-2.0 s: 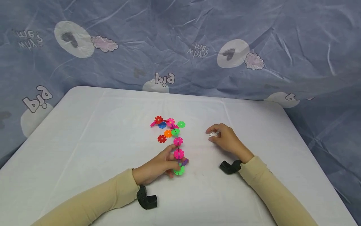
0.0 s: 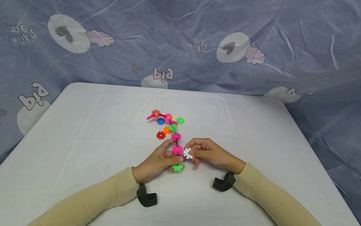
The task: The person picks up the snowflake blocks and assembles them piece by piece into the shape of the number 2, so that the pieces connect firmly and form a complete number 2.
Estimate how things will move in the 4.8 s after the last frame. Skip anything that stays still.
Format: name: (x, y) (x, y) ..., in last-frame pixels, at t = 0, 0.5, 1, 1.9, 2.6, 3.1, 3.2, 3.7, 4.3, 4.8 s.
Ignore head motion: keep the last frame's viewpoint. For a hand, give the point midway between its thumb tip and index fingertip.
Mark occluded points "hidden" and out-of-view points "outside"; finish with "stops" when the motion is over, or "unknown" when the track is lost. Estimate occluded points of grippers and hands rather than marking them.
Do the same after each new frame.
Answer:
multicolored snowflake block chain: (176, 137) (176, 136) (177, 136) (178, 138) (165, 135) (165, 132) (165, 132) (166, 132) stops
white snowflake block: (188, 153) (188, 152) (190, 156) (190, 158) (182, 149) (182, 149) (181, 149) (180, 151) (180, 154) (179, 156)
green snowflake block: (180, 121) (180, 121) (180, 121) (180, 121) (180, 121) (182, 128) (183, 130) (189, 143) (187, 147) (186, 150)
left hand: (184, 150) (184, 148) (185, 148) (184, 149) (175, 145) (175, 142) (175, 141) (177, 143) stops
right hand: (192, 152) (191, 152) (193, 155) (193, 158) (189, 132) (186, 129) (188, 132) (195, 143) (193, 148) (191, 152)

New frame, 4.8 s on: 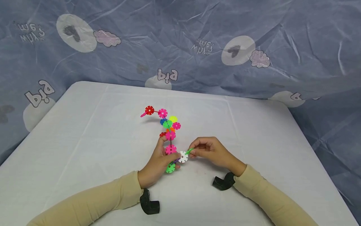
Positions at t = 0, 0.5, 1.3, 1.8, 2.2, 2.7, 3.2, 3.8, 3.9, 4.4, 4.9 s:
green snowflake block: (190, 151) (188, 153) (187, 156) (188, 154) (184, 150) (184, 148) (185, 146) (186, 151) (186, 152) (187, 156) (188, 157)
pink snowflake block: (177, 126) (177, 126) (177, 126) (177, 126) (177, 126) (178, 127) (189, 136) (194, 147) (193, 149) (193, 153) (193, 154)
right hand: (195, 153) (194, 155) (193, 159) (192, 158) (192, 141) (182, 128) (193, 136) (199, 146) (198, 148) (197, 153) (196, 154)

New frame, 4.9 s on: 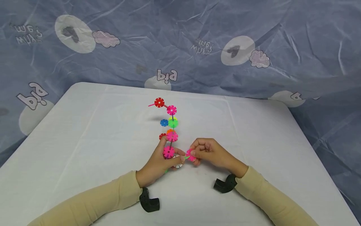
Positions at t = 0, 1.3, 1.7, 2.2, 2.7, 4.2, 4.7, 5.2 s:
multicolored snowflake block chain: (172, 136) (171, 142) (172, 142) (167, 142) (160, 144) (157, 148) stops
white snowflake block: (178, 164) (179, 168) (179, 166) (174, 166) (167, 167) (167, 173) stops
green snowflake block: (186, 158) (187, 167) (187, 164) (181, 164) (173, 165) (175, 164) hidden hidden
pink snowflake block: (191, 155) (194, 166) (194, 162) (188, 161) (178, 163) (180, 162) stops
orange snowflake block: (170, 132) (170, 132) (170, 132) (170, 132) (172, 136) (188, 155) stops
left hand: (183, 150) (183, 150) (184, 149) (179, 150) (171, 154) (180, 164) (183, 166) (184, 163)
right hand: (195, 155) (199, 166) (196, 161) (187, 140) (178, 137) (193, 157) (195, 159) (193, 160)

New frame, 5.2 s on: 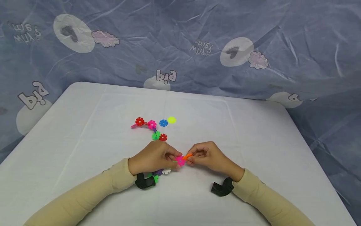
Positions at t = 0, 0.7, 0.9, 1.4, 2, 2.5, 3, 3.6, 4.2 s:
multicolored snowflake block chain: (157, 148) (156, 149) (156, 149) (156, 149) (158, 138) (162, 135) (161, 142) stops
white snowflake block: (166, 171) (165, 169) (165, 169) (164, 168) (162, 158) (171, 153) (166, 160) stops
green snowflake block: hidden (172, 164) (172, 164) (171, 163) (170, 156) (176, 151) (175, 154) (174, 158) (173, 158)
pink snowflake block: (180, 161) (179, 162) (179, 162) (177, 160) (176, 155) (183, 153) (182, 158) stops
red snowflake block: (163, 137) (163, 137) (163, 137) (162, 139) (186, 141) (194, 145) (195, 149) (199, 151) (198, 153)
left hand: (183, 164) (169, 151) (155, 149) (157, 164) (161, 149) (167, 157) (186, 157) (189, 157) (190, 157)
right hand: (192, 160) (190, 151) (183, 144) (167, 140) (190, 145) (195, 148) (196, 154) (200, 151) (199, 155)

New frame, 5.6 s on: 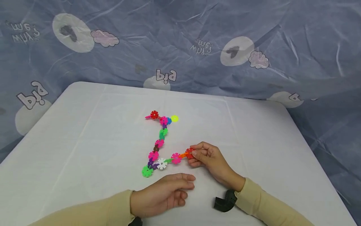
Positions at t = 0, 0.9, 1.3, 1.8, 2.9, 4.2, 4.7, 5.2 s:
pink snowflake block: (176, 158) (168, 159) (167, 162) (172, 166) (177, 160) (174, 164) hidden hidden
orange snowflake block: (183, 156) (176, 158) (175, 162) (180, 168) (185, 160) (180, 164) (178, 164) (177, 161)
red snowflake block: (190, 153) (183, 158) (183, 162) (187, 168) (191, 159) (187, 164) (186, 162) (185, 159)
yellow snowflake block: (174, 119) (174, 119) (175, 120) (193, 132) (202, 157) (196, 164) (195, 161) (195, 158)
blue snowflake block: (169, 121) (169, 121) (169, 121) (169, 121) (169, 121) (169, 121) (176, 126) (206, 149)
left hand: (198, 179) (186, 160) (185, 164) (189, 170) (194, 162) (191, 166) (194, 166) (194, 162)
right hand: (196, 152) (194, 139) (177, 120) (194, 136) (206, 160) (184, 127) (179, 125) (208, 149)

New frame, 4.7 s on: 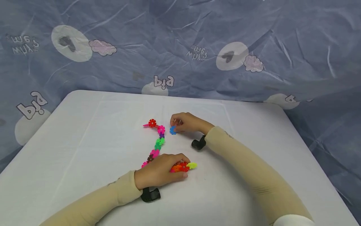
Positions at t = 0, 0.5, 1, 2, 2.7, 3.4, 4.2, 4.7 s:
multicolored snowflake block chain: (155, 154) (155, 153) (155, 153) (155, 153) (155, 154) (158, 155) (187, 139) (186, 140)
white snowflake block: hidden hidden hidden hidden hidden (159, 177) (190, 159) (189, 159)
green snowflake block: hidden hidden hidden hidden hidden (166, 173) (197, 157) (197, 158)
pink snowflake block: hidden hidden hidden hidden hidden (173, 171) (204, 158) (204, 158)
orange snowflake block: (177, 168) (176, 166) (175, 165) (176, 166) (177, 166) (180, 167) (210, 157) (210, 157)
red snowflake block: (184, 166) (183, 163) (183, 164) (184, 168) (184, 164) (187, 165) (217, 157) (217, 157)
yellow snowflake block: (192, 165) (191, 162) (192, 162) (191, 166) (193, 164) (194, 163) (225, 157) (225, 157)
blue snowflake block: (173, 130) (201, 152) (201, 160) (199, 166) (199, 162) (200, 161) (231, 157) (232, 156)
left hand: (192, 170) (193, 166) (192, 165) (191, 168) (193, 165) (154, 173) (180, 153) (182, 114)
right hand: (178, 130) (206, 152) (206, 161) (203, 166) (202, 162) (203, 161) (235, 157) (226, 159)

